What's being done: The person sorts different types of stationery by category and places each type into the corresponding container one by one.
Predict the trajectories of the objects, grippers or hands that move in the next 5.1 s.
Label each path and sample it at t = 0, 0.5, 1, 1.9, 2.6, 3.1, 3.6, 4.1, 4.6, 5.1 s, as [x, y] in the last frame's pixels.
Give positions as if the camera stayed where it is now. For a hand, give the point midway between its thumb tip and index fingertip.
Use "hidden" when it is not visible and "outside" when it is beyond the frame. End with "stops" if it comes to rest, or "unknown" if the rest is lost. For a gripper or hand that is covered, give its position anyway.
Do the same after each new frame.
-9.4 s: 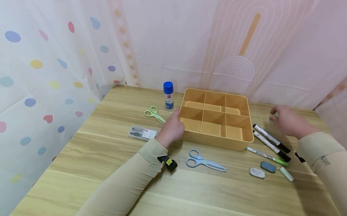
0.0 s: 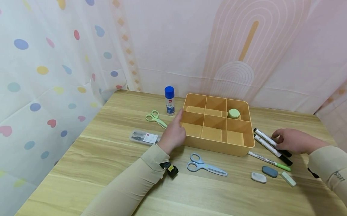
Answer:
white marker with black cap: [272, 142] [272, 142] [273, 141] [274, 139] [274, 134] [272, 129] [266, 128] [259, 129] [254, 130] [250, 131]
right hand: [266, 142] [267, 143] [266, 143] [267, 141] [265, 136] [262, 132] [256, 132] [249, 133] [245, 134] [243, 134]

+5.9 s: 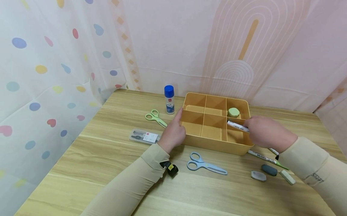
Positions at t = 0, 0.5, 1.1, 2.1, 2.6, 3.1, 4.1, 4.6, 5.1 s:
white marker with black cap: [247, 130] [243, 129] [237, 129] [232, 130] [231, 131] [229, 130] [231, 131] [232, 131] [240, 136]
right hand: [241, 134] [240, 133] [238, 135] [235, 137] [232, 137] [229, 136] [232, 136] [232, 135] [234, 131]

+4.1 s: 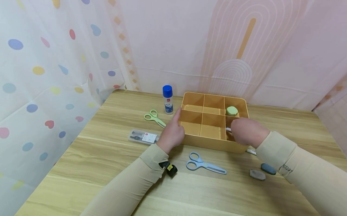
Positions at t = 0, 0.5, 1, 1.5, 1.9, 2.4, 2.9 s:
white marker with black cap: [229, 130] [231, 131] [239, 135] stops
right hand: [231, 135] [231, 135] [232, 130] [244, 123] [253, 126] [261, 134] [263, 140]

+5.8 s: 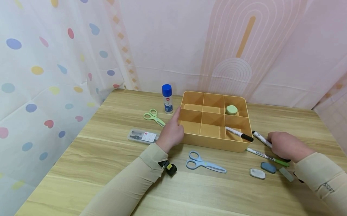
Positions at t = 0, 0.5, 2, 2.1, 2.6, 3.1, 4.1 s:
white marker with black cap: [269, 145] [270, 143] [271, 130] [271, 129] [269, 127] [264, 126] [253, 127]
right hand: [263, 145] [264, 145] [262, 134] [262, 133] [259, 131] [255, 130] [246, 133]

